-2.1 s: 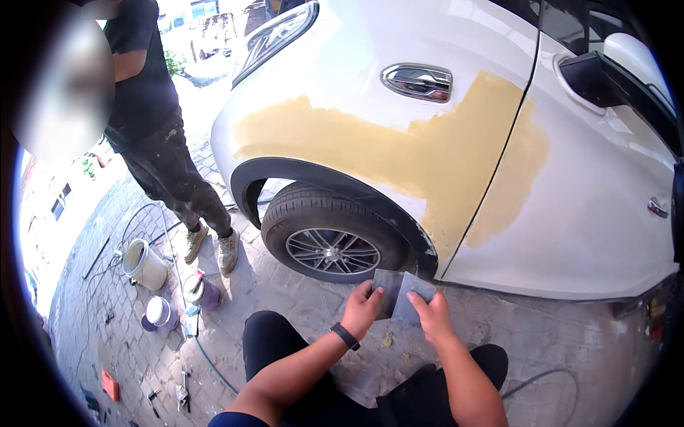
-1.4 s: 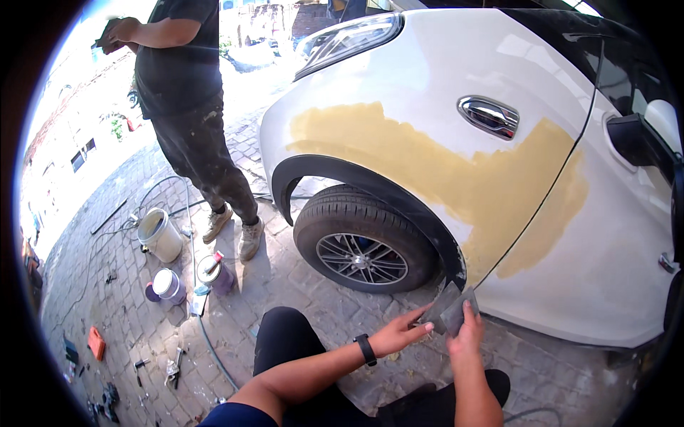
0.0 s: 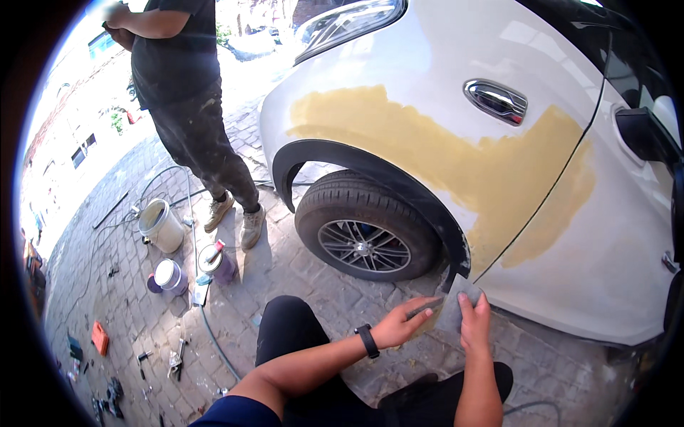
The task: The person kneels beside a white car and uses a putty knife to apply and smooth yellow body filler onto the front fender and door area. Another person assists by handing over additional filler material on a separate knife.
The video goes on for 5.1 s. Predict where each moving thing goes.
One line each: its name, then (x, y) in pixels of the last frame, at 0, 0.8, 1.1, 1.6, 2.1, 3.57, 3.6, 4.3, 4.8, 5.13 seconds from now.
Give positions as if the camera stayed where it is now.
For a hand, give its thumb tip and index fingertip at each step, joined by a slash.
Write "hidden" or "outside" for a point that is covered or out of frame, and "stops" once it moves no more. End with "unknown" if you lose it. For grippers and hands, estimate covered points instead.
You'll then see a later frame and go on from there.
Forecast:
yellow-stained metal putty scraper: (427, 311) (409, 318) (410, 322) (424, 325) (416, 278) (394, 292) (396, 291) (435, 276) (451, 298) (459, 287)
plain grey metal putty scraper: (458, 303) (427, 317) (422, 321) (464, 305) (462, 295) (426, 313) (425, 311) (421, 292) (404, 267) (397, 269)
left hand: (432, 313)/(436, 302) (409, 325)/(424, 303) (416, 325)/(430, 308) (426, 312)/(421, 316) (397, 273)/(409, 274) (428, 319)/(441, 287) (425, 311)/(435, 278) (410, 291)/(413, 284) (391, 270)/(392, 262) (385, 270)/(387, 264)
right hand: (465, 293)/(467, 286) (423, 311)/(424, 305) (424, 312)/(424, 306) (477, 296)/(469, 296) (469, 289)/(466, 285) (412, 317)/(410, 304) (414, 316)/(412, 305) (442, 296)/(434, 295) (445, 294)/(443, 298) (448, 283)/(455, 281)

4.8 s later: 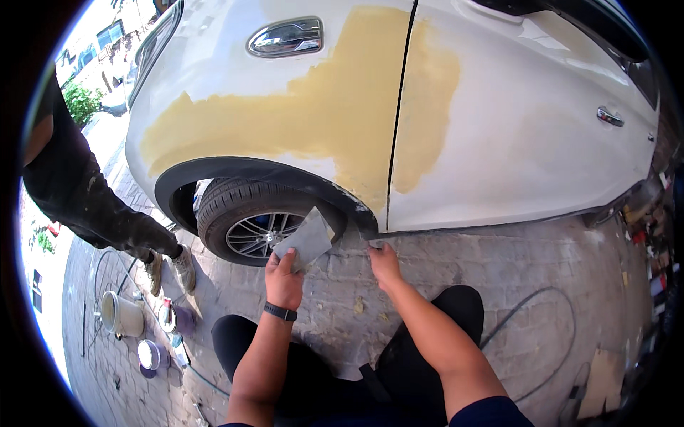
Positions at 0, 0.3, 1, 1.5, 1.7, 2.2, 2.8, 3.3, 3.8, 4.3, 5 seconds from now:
yellow-stained metal putty scraper: (377, 244) (381, 229) (346, 237) (392, 230) (391, 227) (393, 226) (390, 236) (379, 233) (381, 232) (382, 233) (359, 265)
plain grey metal putty scraper: (305, 241) (300, 246) (319, 257) (309, 246) (310, 249) (311, 251) (316, 252) (318, 256) (318, 257) (318, 256) (329, 257)
left hand: (292, 250)/(292, 242) (288, 253)/(289, 246) (302, 257)/(306, 251) (294, 251)/(299, 243) (297, 253)/(301, 245) (298, 255)/(302, 247) (303, 254)/(308, 249) (303, 256)/(308, 251) (303, 257)/(308, 252) (304, 256)/(308, 252) (312, 261)/(319, 257)
right hand: (368, 244)/(370, 247) (366, 231)/(375, 226) (352, 243)/(335, 245) (392, 235)/(399, 230) (394, 231)/(400, 223) (390, 231)/(393, 224) (392, 238)/(397, 234) (371, 245)/(372, 238) (373, 244)/(376, 239) (372, 245)/(376, 241) (375, 254)/(375, 257)

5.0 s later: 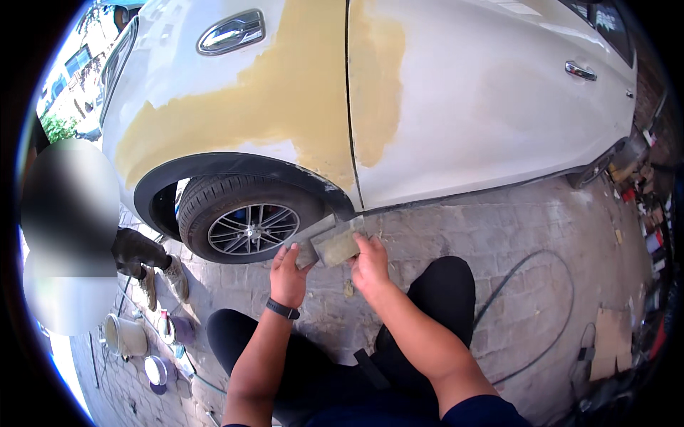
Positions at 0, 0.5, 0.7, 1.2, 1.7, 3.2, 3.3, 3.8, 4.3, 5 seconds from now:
yellow-stained metal putty scraper: (340, 244) (289, 270) (295, 283) (313, 286) (338, 252) (349, 235) (350, 234) (350, 236) hidden hidden
plain grey metal putty scraper: (308, 239) (279, 255) (286, 272) (303, 277) (334, 250) (349, 234) (350, 233) (350, 235) hidden hidden
metal auto-body pick hammer: (407, 274) (407, 274) (407, 274) (442, 268) (400, 202) (318, 173) (302, 170) (297, 172) (310, 175) (312, 176)
left hand: (292, 246)/(298, 241) (266, 271)/(269, 262) (278, 280)/(280, 274) (298, 284)/(300, 281) (330, 259)/(331, 250) (346, 242)/(353, 234) stops
right hand: (354, 231)/(355, 235) (469, 249)/(469, 247) (460, 289)/(464, 289) (446, 303)/(451, 293) (439, 265)/(446, 269) (408, 220)/(425, 207) (412, 231)/(426, 219) (408, 239)/(423, 227) (403, 232)/(419, 217) (403, 231)/(419, 215)

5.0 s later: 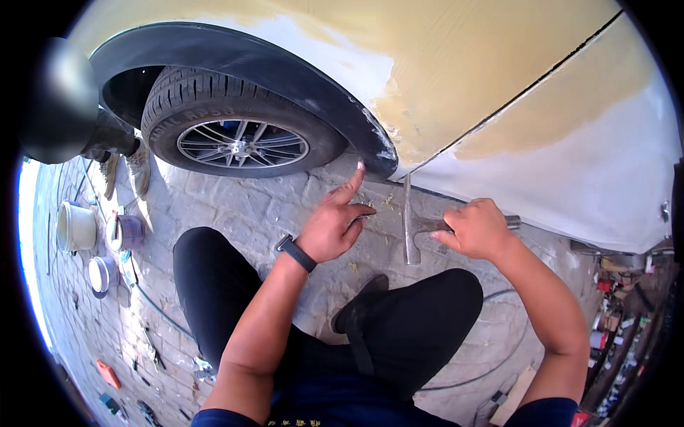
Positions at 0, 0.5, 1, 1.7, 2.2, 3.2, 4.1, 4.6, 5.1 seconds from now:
yellow-stained metal putty scraper: hidden hidden hidden hidden hidden (315, 270) (312, 244) (368, 225) (373, 222)
plain grey metal putty scraper: hidden hidden hidden hidden hidden (315, 267) (286, 227) (305, 242) (325, 249)
metal auto-body pick hammer: (442, 224) (443, 219) (443, 222) (441, 231) (453, 248) hidden hidden hidden hidden
left hand: (359, 222)/(373, 212) (358, 219)/(372, 210) (359, 220)/(373, 212) (359, 219)/(372, 210) (360, 221)/(373, 211) (293, 285)/(309, 269) (274, 245)/(280, 230) (279, 239)/(298, 230) (317, 256)/(324, 230)
right hand: (435, 239)/(460, 228) (435, 243)/(462, 231) (435, 239)/(460, 227) (433, 243)/(459, 230) (447, 254)/(471, 252) (410, 162)/(430, 181) (350, 263)/(349, 243) (370, 232)/(372, 211) (375, 222)/(375, 206)

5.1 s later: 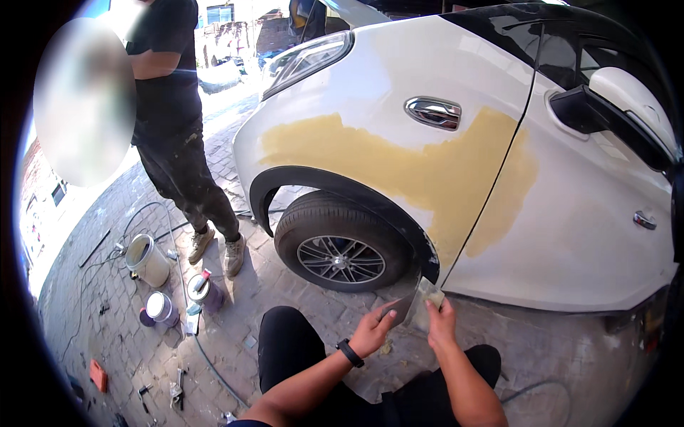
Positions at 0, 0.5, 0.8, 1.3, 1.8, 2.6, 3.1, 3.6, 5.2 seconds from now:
yellow-stained metal putty scraper: (424, 303) (409, 326) (426, 299) (397, 316) (437, 296) (454, 224) (433, 168) (408, 244) (509, 122)
plain grey metal putty scraper: (397, 311) (401, 321) (394, 314) (389, 332) (388, 309) (394, 317) (391, 317) stops
left hand: (393, 312)/(396, 302) (396, 322)/(402, 308) (391, 316)/(387, 307) (393, 331)/(400, 321) (379, 305)/(386, 311) (386, 310)/(395, 305) (379, 302)/(393, 303) (380, 301)/(388, 300) (368, 295)/(381, 302)
right hand: (425, 302)/(425, 295) (414, 320)/(401, 312) (425, 299)/(422, 291) (399, 317)/(397, 310) (440, 290)/(440, 287) (453, 219)/(460, 213) (438, 157)/(451, 155) (414, 237)/(419, 232) (499, 110)/(525, 104)

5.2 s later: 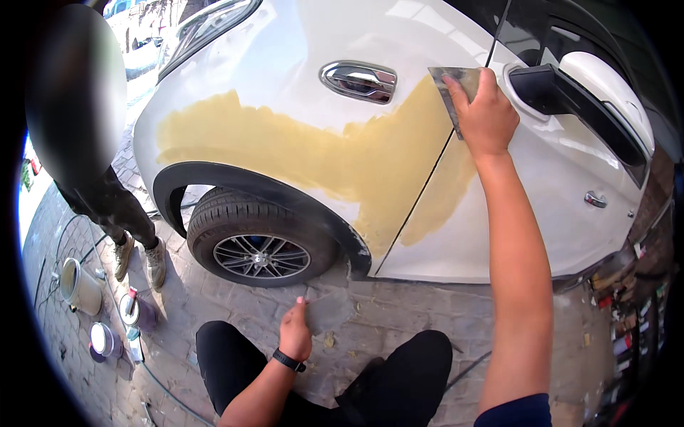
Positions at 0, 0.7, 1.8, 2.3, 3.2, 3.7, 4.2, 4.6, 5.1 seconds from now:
yellow-stained metal putty scraper: (457, 94) (449, 92) (413, 155) (410, 162) (408, 159) (392, 168) (410, 167) (412, 168) (394, 194)
right hand: (445, 80)/(478, 76) (439, 81)/(473, 78) (398, 153)/(429, 141) (399, 154)/(430, 142) (395, 151)/(427, 137) (384, 169)/(408, 149) (398, 164)/(427, 149) (398, 169)/(429, 159) (387, 194)/(410, 182)

